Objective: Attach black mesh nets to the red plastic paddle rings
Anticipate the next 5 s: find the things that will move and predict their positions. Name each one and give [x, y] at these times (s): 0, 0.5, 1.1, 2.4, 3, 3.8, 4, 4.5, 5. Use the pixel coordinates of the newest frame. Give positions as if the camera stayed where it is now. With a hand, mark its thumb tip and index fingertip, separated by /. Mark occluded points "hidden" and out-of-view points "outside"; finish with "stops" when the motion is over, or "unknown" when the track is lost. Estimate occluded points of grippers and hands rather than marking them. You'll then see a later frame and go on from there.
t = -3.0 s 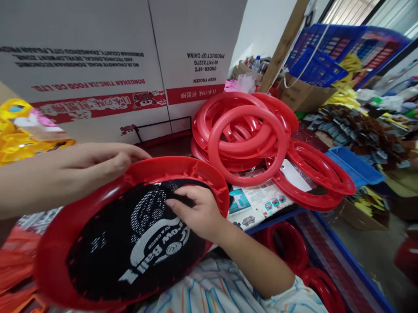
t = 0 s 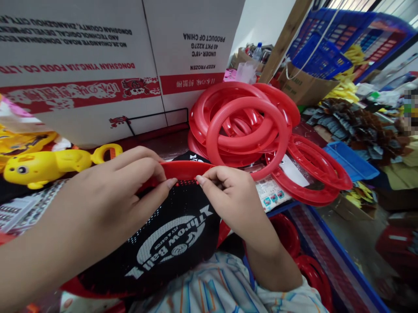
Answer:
red plastic paddle ring: [147, 230] [127, 228] [132, 235] [142, 225] [143, 225] [126, 233] [130, 230] [135, 226] [138, 224]
black Throw Ball mesh net: [153, 237] [126, 235] [133, 244] [144, 233] [147, 231] [126, 242] [130, 239] [137, 235] [141, 232]
right hand: [198, 175]/[200, 187] [176, 212]/[183, 190] [164, 214]/[159, 207] [197, 183]/[192, 185] [198, 175]/[195, 180] [180, 199]/[180, 187] [180, 202]/[180, 194] [192, 189]/[188, 196] [198, 179]/[195, 187]

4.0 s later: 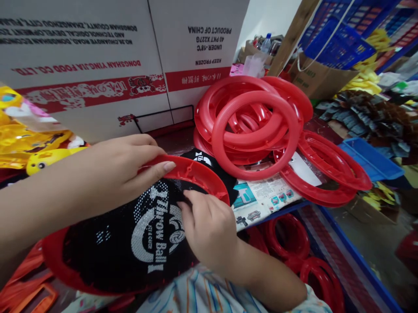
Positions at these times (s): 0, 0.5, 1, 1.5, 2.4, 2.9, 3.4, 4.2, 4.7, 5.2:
red plastic paddle ring: [135, 226] [140, 221] [143, 220] [140, 221] [142, 224] [126, 229] [121, 234] [133, 222] [138, 222] [137, 224]
black Throw Ball mesh net: [136, 235] [142, 231] [146, 228] [145, 228] [146, 230] [125, 234] [127, 242] [135, 230] [140, 229] [140, 231]
left hand: [172, 163]/[169, 163] [171, 178]/[161, 183] [175, 168]/[162, 174] stops
right hand: [184, 199]/[184, 191] [196, 186]/[192, 193] [203, 177]/[200, 185] [203, 179]/[202, 188] [202, 179]/[201, 187] [185, 219]/[189, 201] [174, 193]/[177, 199] [176, 192]/[172, 195] [186, 177]/[186, 186] [184, 181]/[182, 188]

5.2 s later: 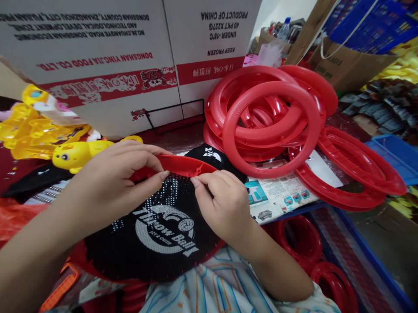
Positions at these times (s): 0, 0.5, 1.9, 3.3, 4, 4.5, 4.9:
left hand: [166, 168]/[161, 177] [168, 164]/[166, 175] [166, 165]/[164, 172] [171, 167]/[167, 174] [166, 167]/[162, 175] [156, 161]/[152, 168] [132, 161]/[130, 165]
right hand: [196, 177]/[194, 184] [198, 179]/[196, 185] [199, 172]/[199, 182] [208, 180]/[206, 186] [205, 182]/[201, 187] [212, 172]/[209, 176] [179, 189]/[184, 181]

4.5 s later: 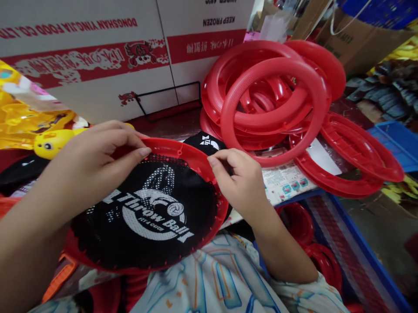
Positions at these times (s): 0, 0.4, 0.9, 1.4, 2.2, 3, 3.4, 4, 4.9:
red plastic paddle ring: [145, 206] [144, 207] [151, 214] [153, 210] [153, 205] stops
black Throw Ball mesh net: [146, 212] [145, 210] [153, 212] [154, 208] [154, 204] stops
left hand: [147, 147]/[144, 156] [123, 148]/[121, 153] [127, 163]/[130, 166] [162, 152]/[164, 157] [162, 155]/[163, 160] [163, 153]/[168, 154] [169, 158]/[172, 160] [170, 156]/[174, 158] [168, 154]/[171, 157]
right hand: [210, 159]/[207, 164] [175, 178]/[181, 170] [169, 156]/[173, 160] [171, 156]/[176, 159] [175, 157]/[177, 158] [177, 159]/[175, 161] [177, 157]/[180, 160] [182, 157]/[185, 159] [177, 158]/[180, 160]

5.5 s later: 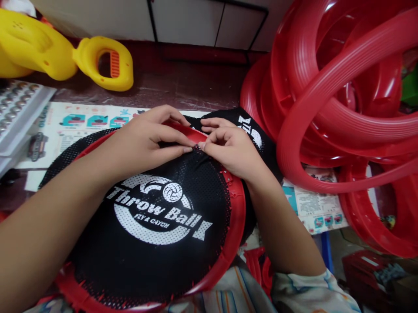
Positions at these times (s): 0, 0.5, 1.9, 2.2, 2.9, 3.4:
left hand: [189, 144]/[193, 145] [188, 144]/[192, 146] [192, 160]/[204, 158] [197, 161]/[203, 160] [196, 161]/[205, 157] [197, 162]/[207, 157]
right hand: [200, 144]/[205, 152] [209, 159]/[208, 160] [223, 163]/[229, 171] [222, 162]/[229, 171] [219, 168]/[222, 178] [226, 177]/[229, 185]

